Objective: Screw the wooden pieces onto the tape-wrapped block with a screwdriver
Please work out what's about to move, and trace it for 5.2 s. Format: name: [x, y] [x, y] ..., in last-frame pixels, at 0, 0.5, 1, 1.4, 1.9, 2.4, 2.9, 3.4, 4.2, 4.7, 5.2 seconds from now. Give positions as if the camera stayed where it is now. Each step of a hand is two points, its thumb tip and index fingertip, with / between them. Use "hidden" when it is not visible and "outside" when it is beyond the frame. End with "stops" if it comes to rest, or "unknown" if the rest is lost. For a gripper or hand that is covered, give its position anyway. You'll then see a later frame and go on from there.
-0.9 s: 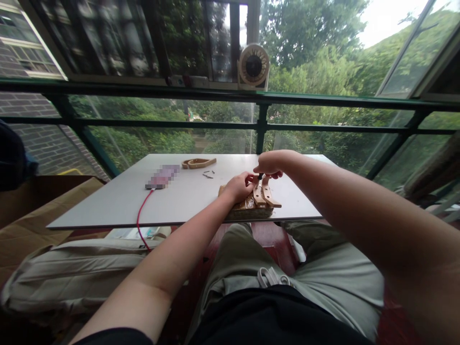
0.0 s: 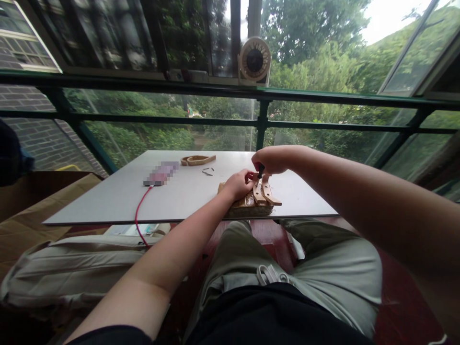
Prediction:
black-handled screwdriver: [260, 172] [276, 175] [299, 205] [295, 210] [296, 208] [282, 200] [270, 194] [269, 189] [279, 167] [293, 184] [291, 185]
left hand: [256, 181]/[255, 176] [255, 184]/[255, 175] [258, 189]/[258, 178] [259, 191]/[259, 179] [261, 189]/[262, 179] [260, 189]/[262, 178] [256, 190]/[262, 178] [256, 190]/[260, 178] [260, 183]/[259, 179] [256, 177]/[255, 172] [202, 177]/[204, 172]
right hand: [268, 177]/[261, 173] [282, 179]/[278, 174] [304, 211]/[304, 202] [301, 216]/[301, 210] [303, 215]/[301, 207] [285, 208]/[279, 200] [274, 200]/[268, 195] [272, 196]/[266, 192] [282, 167]/[282, 165] [296, 181]/[297, 182] [292, 186]/[294, 185]

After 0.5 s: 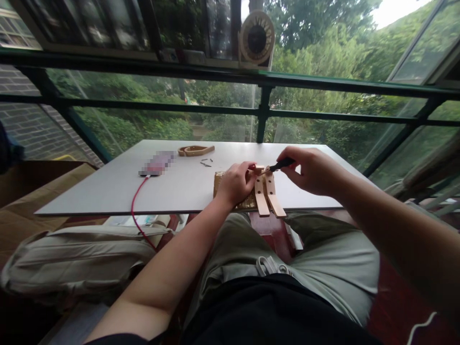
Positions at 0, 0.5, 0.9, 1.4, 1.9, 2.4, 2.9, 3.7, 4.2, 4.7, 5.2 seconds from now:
black-handled screwdriver: [279, 166] [302, 198] [296, 202] [298, 201] [284, 192] [271, 186] [271, 181] [282, 158] [294, 176] stops
left hand: [255, 176]/[256, 166] [258, 181]/[259, 169] [259, 183]/[260, 170] [261, 181]/[263, 170] [261, 181]/[263, 170] [256, 182]/[263, 170] [256, 182]/[261, 170] [261, 175]/[260, 170] [256, 168]/[256, 163] [200, 168]/[202, 163] [205, 169]/[205, 168]
right hand: [285, 171]/[280, 165] [307, 204]/[307, 195] [303, 209]/[303, 203] [305, 208]/[303, 200] [287, 201]/[281, 192] [275, 193]/[270, 187] [273, 188]/[268, 184] [285, 158]/[284, 156] [298, 174]/[298, 175] [294, 178]/[295, 178] [295, 179]/[295, 178]

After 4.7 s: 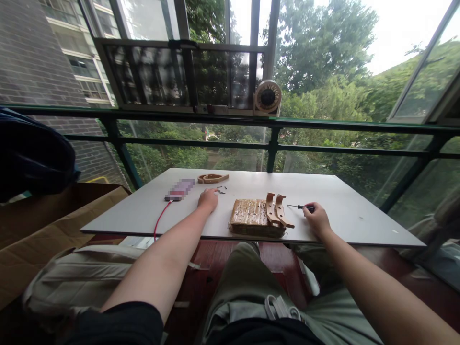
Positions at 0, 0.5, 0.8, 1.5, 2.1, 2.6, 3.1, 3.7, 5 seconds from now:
small dark screw: hidden hidden [223, 193] [272, 204] [275, 207] stops
left hand: [217, 195]/[219, 190] [222, 195]/[221, 195] [222, 194]/[222, 195] [272, 206]/[275, 204] [275, 209]/[274, 209] [274, 211]/[275, 212] stops

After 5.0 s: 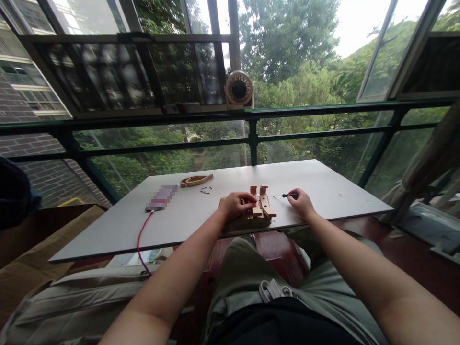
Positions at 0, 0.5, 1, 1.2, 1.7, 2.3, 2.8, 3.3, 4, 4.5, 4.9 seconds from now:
black-handled screwdriver: [287, 196] [272, 179] [259, 184] [257, 185] [256, 183] stops
right hand: [289, 196]/[289, 195] [274, 180]/[274, 177] [258, 185]/[258, 182] [260, 187]/[256, 181] [256, 189]/[254, 182] [252, 189]/[253, 182] [252, 187]/[255, 178] [254, 181]/[255, 179] [246, 182]/[257, 179] [254, 179]/[252, 180] [254, 181]/[257, 184]

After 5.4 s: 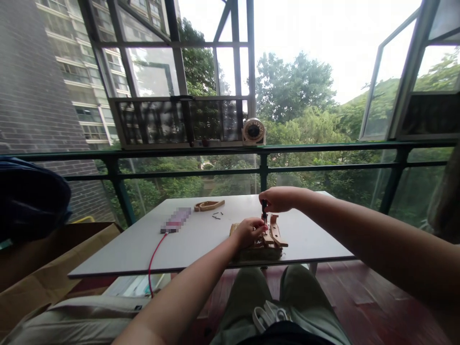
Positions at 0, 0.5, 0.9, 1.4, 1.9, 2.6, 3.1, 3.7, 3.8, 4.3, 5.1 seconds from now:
right hand: [268, 210]/[265, 207] [269, 212]/[265, 211] [263, 212]/[267, 210] [269, 216]/[264, 214] [267, 215]/[265, 215] [268, 221]/[264, 219] [268, 219]/[270, 219] [267, 217]/[274, 219] [267, 218]/[268, 215] [270, 212]/[272, 214] [262, 207]/[276, 212]

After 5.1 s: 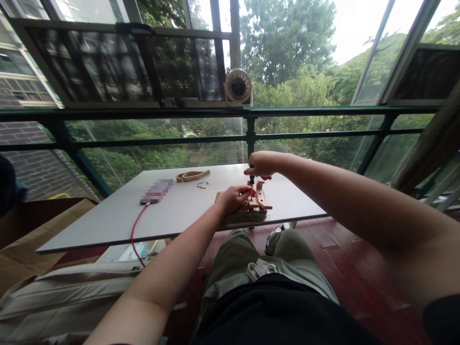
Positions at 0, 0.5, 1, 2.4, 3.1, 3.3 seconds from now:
right hand: [245, 174]/[260, 178] [255, 184]/[252, 182] [252, 186]/[254, 181] [251, 179]/[254, 179] [253, 182]/[253, 176] [256, 177]/[251, 175]

